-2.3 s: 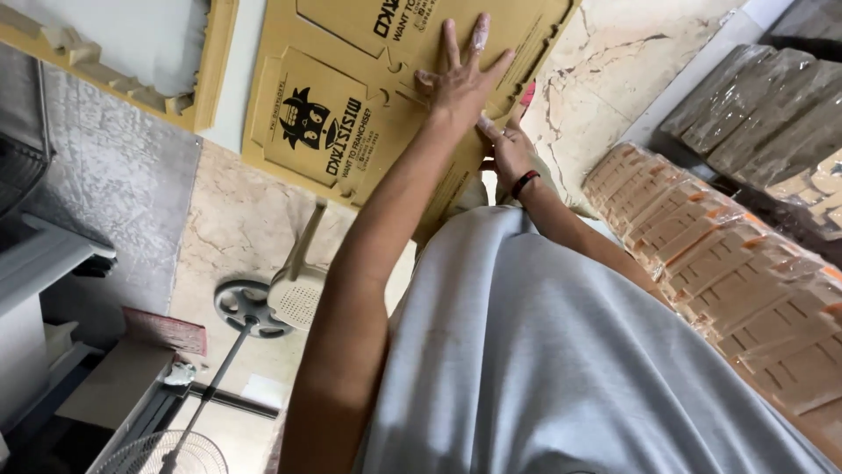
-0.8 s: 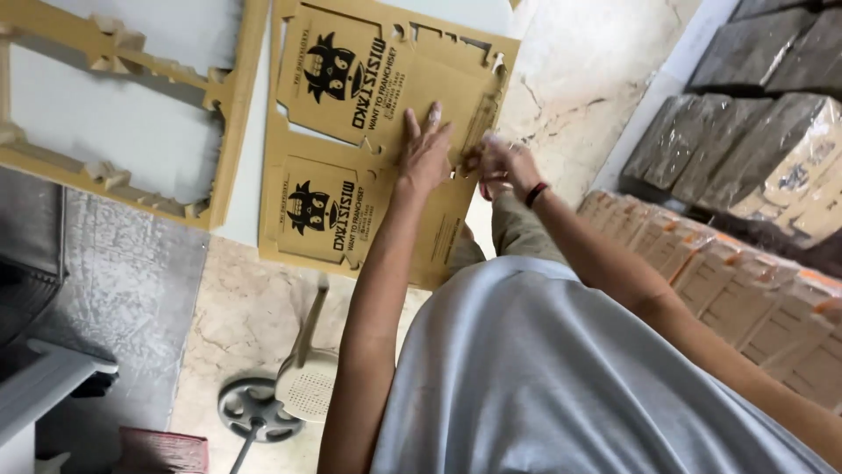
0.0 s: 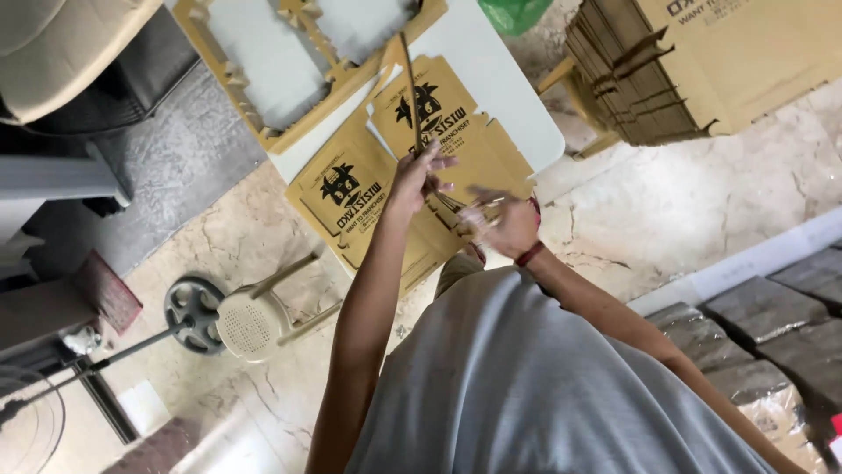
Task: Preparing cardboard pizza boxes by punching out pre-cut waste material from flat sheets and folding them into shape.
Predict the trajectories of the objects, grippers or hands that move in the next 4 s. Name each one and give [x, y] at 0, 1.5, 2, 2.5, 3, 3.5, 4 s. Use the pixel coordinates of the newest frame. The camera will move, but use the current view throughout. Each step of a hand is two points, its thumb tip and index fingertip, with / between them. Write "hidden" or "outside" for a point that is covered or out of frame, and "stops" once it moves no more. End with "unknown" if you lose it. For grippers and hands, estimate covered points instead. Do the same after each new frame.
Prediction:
printed cardboard box blank: [454, 138] outside outside outside outside [708, 50] [708, 50]
cardboard waste frame: [410, 165] [397, 178] stops
left hand: [436, 137]/[439, 155] [511, 122]/[500, 130] [582, 93]/[556, 51] outside outside [506, 152]/[500, 129] [350, 343]/[321, 344]
right hand: [462, 214]/[472, 197] outside outside [820, 40]/outside [813, 47]/outside [837, 147]/outside [646, 229]/[666, 228]

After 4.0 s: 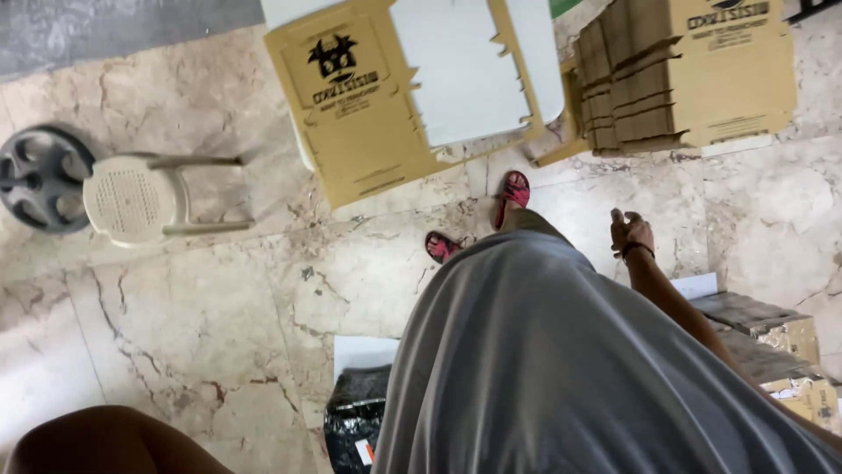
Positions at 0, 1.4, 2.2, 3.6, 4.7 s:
printed cardboard box blank: [353, 105] [353, 105] [353, 105] [345, 81] [351, 99]
cardboard waste frame: [405, 79] [424, 84] [420, 121] [409, 89] [407, 89]
left hand: [371, 143]/[353, 114] [349, 189]/[345, 190] [411, 150]/[371, 107] [413, 142]/[423, 140] [400, 162]/[400, 107]
right hand: [614, 207]/[625, 215] [479, 140]/[468, 157] [420, 184]/[419, 165] [417, 160]/[418, 164] [414, 146]/[412, 167]

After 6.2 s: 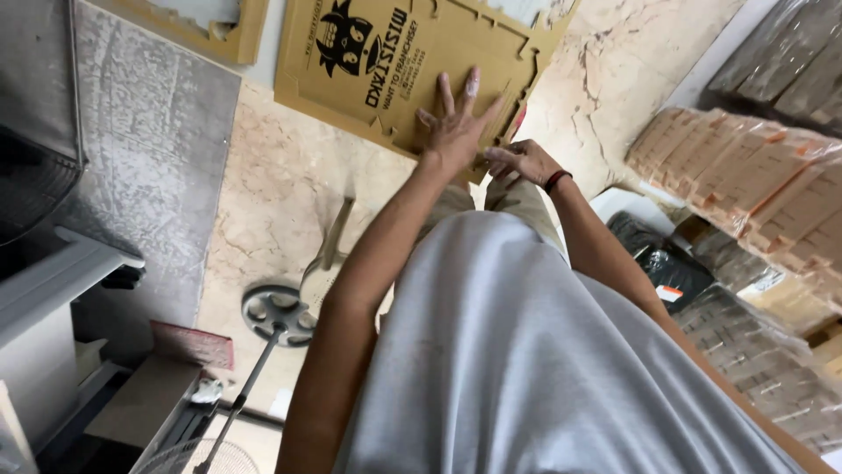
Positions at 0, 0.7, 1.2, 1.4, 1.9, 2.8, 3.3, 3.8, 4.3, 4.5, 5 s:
printed cardboard box blank: [410, 72] [417, 61] [418, 60] [416, 56] [414, 57] [403, 57] [416, 59] [411, 56] [413, 54] [415, 48] [422, 46]
cardboard waste frame: [480, 24] [538, 38] [546, 43] [549, 43] [546, 44] outside outside outside outside outside outside
left hand: [459, 135]/[505, 91] [459, 137]/[502, 88] [470, 142]/[505, 88] [477, 135]/[509, 90] [465, 127]/[510, 85] [478, 137]/[506, 90] [519, 144]/[502, 130] [516, 147]/[503, 135] [509, 145]/[501, 134] [512, 142]/[508, 152] [522, 133]/[514, 135]
right hand: [484, 152]/[487, 164] [480, 150]/[492, 144] [481, 146]/[496, 138] [487, 148]/[514, 138] [484, 144]/[489, 131] [471, 151]/[469, 163] [482, 163]/[483, 164] outside outside outside outside

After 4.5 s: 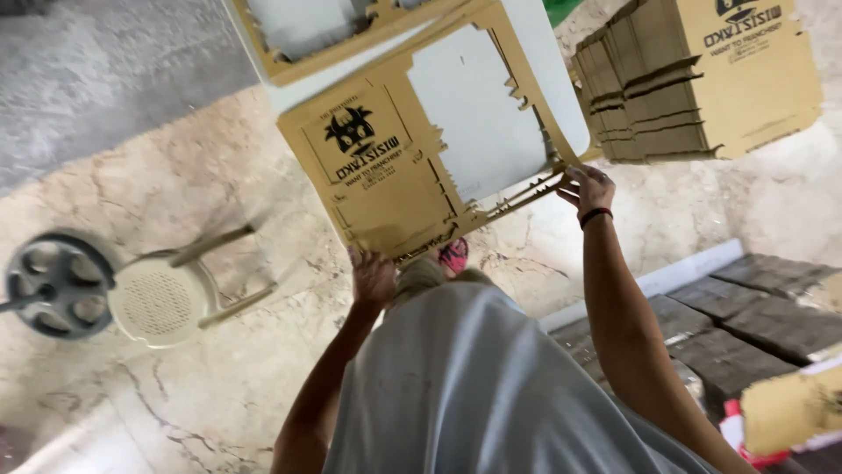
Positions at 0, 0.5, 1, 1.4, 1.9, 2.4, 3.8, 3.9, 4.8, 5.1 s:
left hand: [394, 267]/[387, 271] [403, 266]/[397, 263] [406, 266]/[398, 266] [408, 263]/[403, 262] [405, 270]/[403, 265] [401, 269]/[400, 266] [366, 249]/[358, 256] [366, 249]/[357, 255] [358, 254]/[359, 251] [355, 258]/[356, 247]
right hand: [566, 165]/[574, 162] [563, 159]/[577, 144] [553, 156]/[568, 137] [579, 145]/[568, 119] [569, 136]/[568, 126] [574, 116]/[577, 105] [559, 171]/[568, 155] [558, 170]/[566, 154] [566, 169]/[564, 151] [559, 159]/[568, 142]

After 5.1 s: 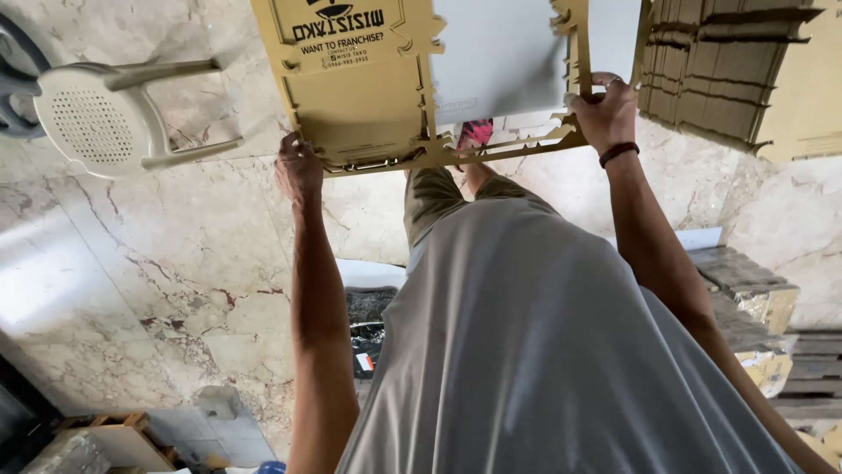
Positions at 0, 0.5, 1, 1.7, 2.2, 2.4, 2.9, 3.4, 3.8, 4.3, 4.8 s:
cardboard waste frame: [426, 42] [417, 27] [421, 30] [421, 29] [423, 27] [420, 34] [416, 33] [418, 23] outside outside outside
left hand: [299, 145]/[303, 132] [300, 146]/[299, 131] [308, 144]/[301, 128] [295, 109]/[252, 64] [280, 80]/[285, 43] [280, 70]/[292, 51] [267, 67]/[279, 52] [237, 36]/[245, 32] [172, 47]/[184, 14] outside [50, 9]/outside
right hand: [568, 98]/[588, 79] [568, 85]/[587, 64] [566, 101]/[585, 73] [580, 31]/outside [567, 19]/outside [573, 19]/outside [591, 7]/outside outside outside unknown

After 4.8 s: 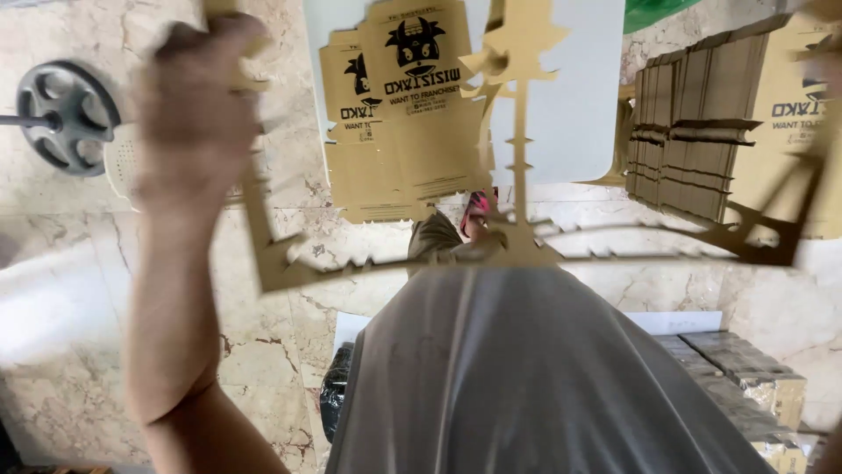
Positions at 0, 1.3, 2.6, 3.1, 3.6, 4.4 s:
cardboard waste frame: [522, 55] [479, 110] [478, 114] [477, 105] [486, 103] [490, 105]
left hand: [206, 77]/[258, 52] [344, 110]/[359, 87] [545, 170]/[571, 150] [354, 120]/[363, 74] [363, 118]/[358, 64] [364, 121]/[382, 96]

